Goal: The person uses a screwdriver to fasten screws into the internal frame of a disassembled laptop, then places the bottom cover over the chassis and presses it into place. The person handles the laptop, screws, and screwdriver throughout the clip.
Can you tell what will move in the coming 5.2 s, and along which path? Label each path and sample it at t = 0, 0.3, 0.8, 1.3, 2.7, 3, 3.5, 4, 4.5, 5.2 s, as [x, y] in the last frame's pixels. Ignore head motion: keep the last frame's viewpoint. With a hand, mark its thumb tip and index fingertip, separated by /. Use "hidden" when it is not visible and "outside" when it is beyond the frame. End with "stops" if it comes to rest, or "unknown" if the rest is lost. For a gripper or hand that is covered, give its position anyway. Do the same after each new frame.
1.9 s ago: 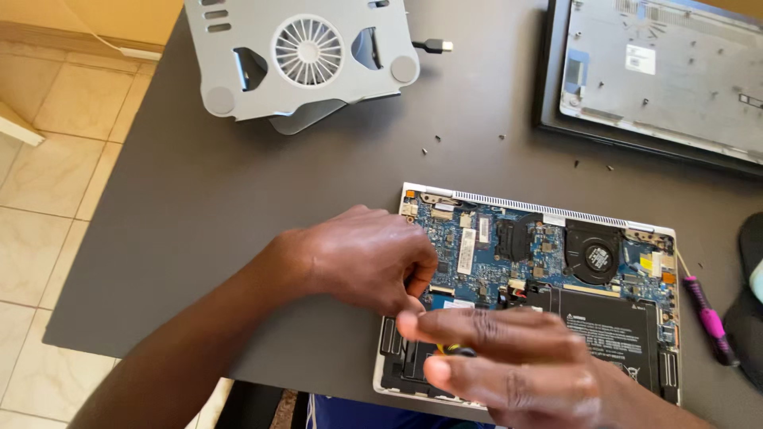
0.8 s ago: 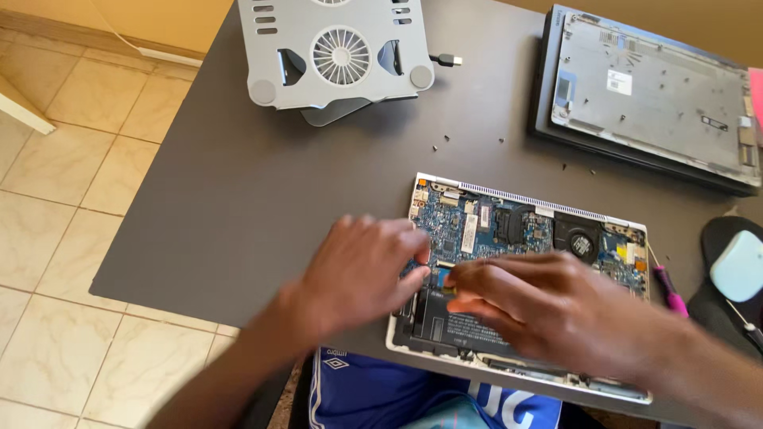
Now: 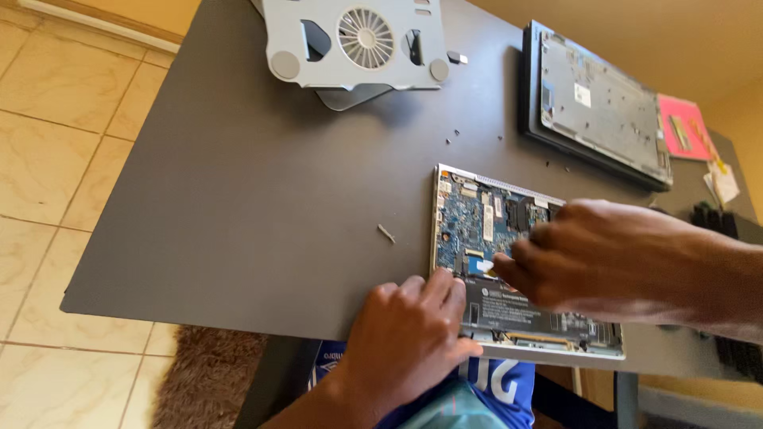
yellow and black screwdriver: [494, 273] [500, 284] [512, 302] hidden [656, 168] [665, 148] [646, 153] [642, 154] [649, 150] [601, 224]
tiny black screw: hidden hidden hidden hidden hidden hidden [616, 120] [625, 114] [626, 117] [536, 256]
left hand: [479, 350]/[447, 307] [478, 353]/[448, 305] [453, 309]/[455, 285] [476, 345]/[464, 274] [554, 207]/[547, 201] [543, 217]/[547, 206] [544, 218]/[542, 207] [544, 216]/[538, 210] [542, 220]/[534, 213] [519, 241]/[511, 237]
right hand: [549, 275]/[531, 261] [544, 274]/[571, 268] [543, 331]/[537, 293] [498, 274]/[538, 292] [667, 165]/[662, 161] [674, 154]/[668, 142] [652, 155]/[649, 144] [641, 161]/[646, 144] [651, 156]/[652, 143] [628, 214]/[601, 212]

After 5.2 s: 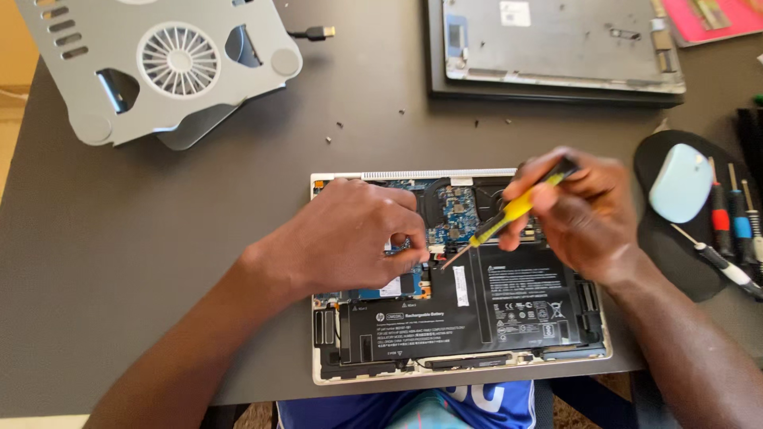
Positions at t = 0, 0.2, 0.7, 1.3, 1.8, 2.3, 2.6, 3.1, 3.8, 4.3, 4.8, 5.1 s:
yellow and black screwdriver: [516, 209] [489, 226] [472, 241] [469, 244] [475, 244] [474, 248] [472, 249] [475, 249] [491, 238] [468, 261] [457, 264] [455, 269]
tiny black screw: [441, 269] [426, 284] [402, 286] [395, 288] [401, 288] [402, 290] [401, 291] hidden hidden hidden hidden hidden
left hand: [419, 255]/[414, 250] [407, 290]/[390, 269] [377, 302]/[374, 276] [383, 308]/[377, 277] [383, 308]/[380, 279] [382, 307]/[377, 278] [384, 309]/[380, 278] [383, 303]/[409, 284] [383, 303]/[405, 292] stops
right hand: [543, 189]/[518, 191] [504, 216]/[487, 215] [488, 237]/[469, 232] [484, 240]/[466, 240] [491, 241]/[473, 238] [490, 244]/[473, 242] [488, 244]/[472, 243] [495, 249]/[474, 245] [497, 250]/[486, 240] [472, 270]/[472, 241] [456, 292]/[455, 220] [453, 296]/[453, 228]

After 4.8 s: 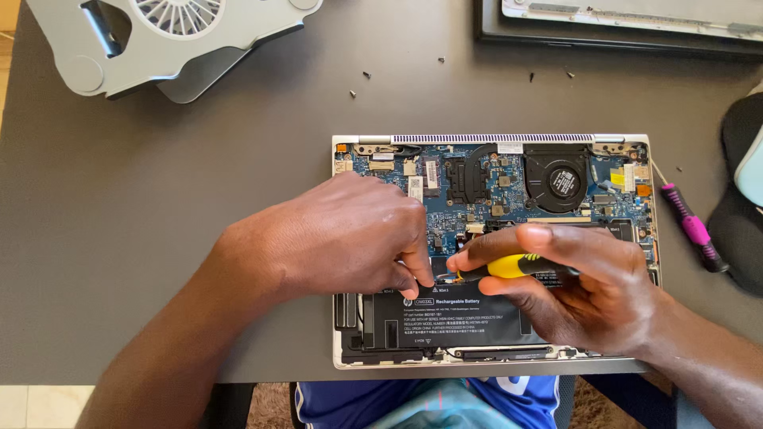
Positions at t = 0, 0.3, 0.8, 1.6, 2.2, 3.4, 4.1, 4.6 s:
yellow and black screwdriver: [507, 267] [502, 269] [506, 270] hidden hidden [477, 315] [471, 299] [485, 320]
left hand: [406, 295]/[431, 282] [411, 296]/[428, 281] [413, 297]/[432, 279] [404, 290]/[418, 273] [408, 287]/[408, 271] [405, 299]/[429, 278] [408, 296]/[424, 274] [402, 298]/[439, 281]
right hand: [499, 294]/[516, 217] [493, 294]/[509, 225] [496, 294]/[511, 225] [474, 310]/[460, 285] [481, 307]/[456, 290] [464, 349]/[485, 323] [487, 324]/[488, 310] [474, 342]/[470, 332]

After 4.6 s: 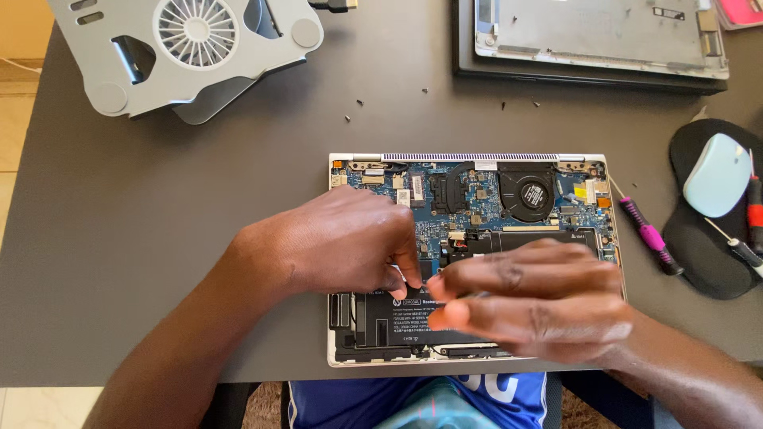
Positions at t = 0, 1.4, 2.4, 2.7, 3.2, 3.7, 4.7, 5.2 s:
yellow and black screwdriver: [459, 298] [452, 292] [442, 288] [439, 286] [444, 297] [527, 186] [657, 11] [644, 17]
left hand: [390, 294]/[424, 280] [398, 297]/[419, 281] [393, 291]/[421, 278] [394, 296]/[411, 276] [396, 287]/[418, 274] [388, 296]/[409, 279] [404, 295]/[420, 282] [407, 300]/[421, 282]
right hand: [452, 323]/[444, 302] [478, 312]/[463, 294] [481, 307]/[445, 295] [468, 304]/[433, 265] [468, 314]/[446, 293] [460, 327]/[437, 304] [645, 3]/outside [630, 14]/outside

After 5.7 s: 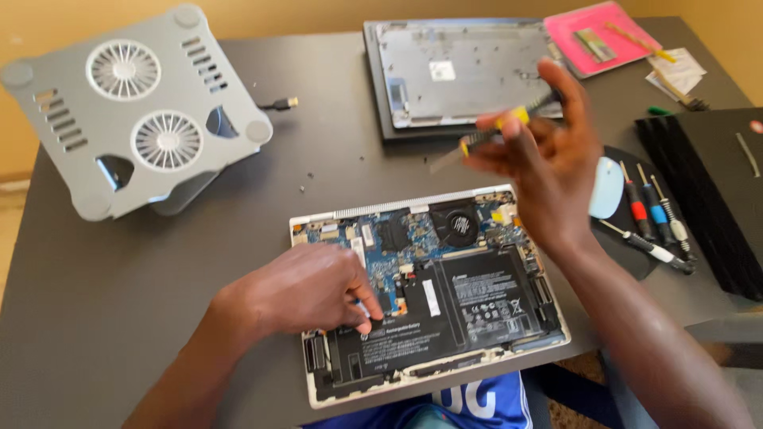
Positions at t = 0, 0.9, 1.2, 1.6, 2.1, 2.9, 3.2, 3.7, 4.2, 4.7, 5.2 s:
yellow and black screwdriver: [510, 119] [478, 211] [478, 212] [479, 213] [477, 213] [479, 211] [480, 212] [481, 230] [473, 236] [470, 238] [436, 234]
tiny black screw: [437, 160] [413, 253] [415, 252] [415, 254] [415, 254] [418, 253] [418, 254] hidden hidden hidden hidden
left hand: [363, 331]/[382, 311] [400, 311]/[406, 273] [404, 309]/[403, 274] [405, 309]/[411, 272] [403, 312]/[404, 276] [411, 310]/[409, 272] [408, 313]/[410, 273] [405, 313]/[409, 272] [410, 312]/[415, 270] [406, 313]/[412, 273] [404, 314]/[411, 272]
right hand: [511, 125]/[544, 70] [478, 213]/[492, 175] [477, 213]/[490, 177] [476, 214]/[489, 178] [476, 213]/[489, 177] [476, 214]/[489, 178] [479, 214]/[490, 177] [477, 240]/[501, 195] [467, 250]/[491, 204] [462, 253]/[481, 208] [428, 251]/[430, 204]

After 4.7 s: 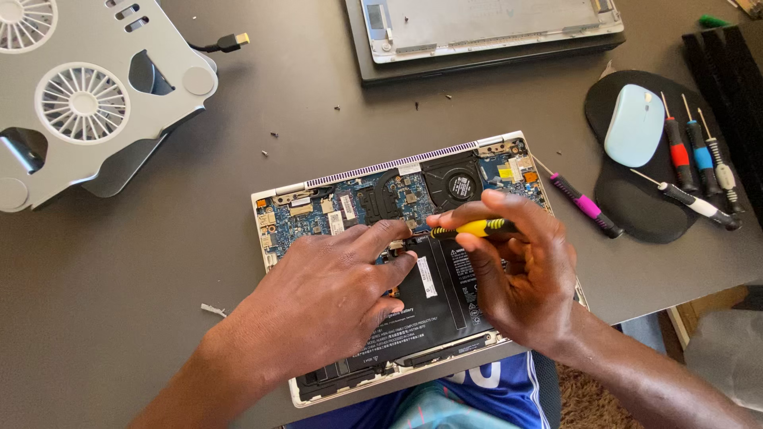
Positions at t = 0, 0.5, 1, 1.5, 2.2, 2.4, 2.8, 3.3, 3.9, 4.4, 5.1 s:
yellow and black screwdriver: [473, 228] [431, 225] [425, 229] [423, 233] [412, 236] [435, 225] [416, 228] [478, 196] [571, 147] outside [484, 3]
right hand: [463, 243]/[489, 193] [422, 243]/[422, 191] [423, 251]/[418, 195] [426, 250]/[415, 201] [427, 252]/[400, 212] [428, 243]/[430, 204] [430, 237]/[407, 200] [428, 240]/[415, 210] [546, 165]/[634, 65] outside [465, 1]/outside

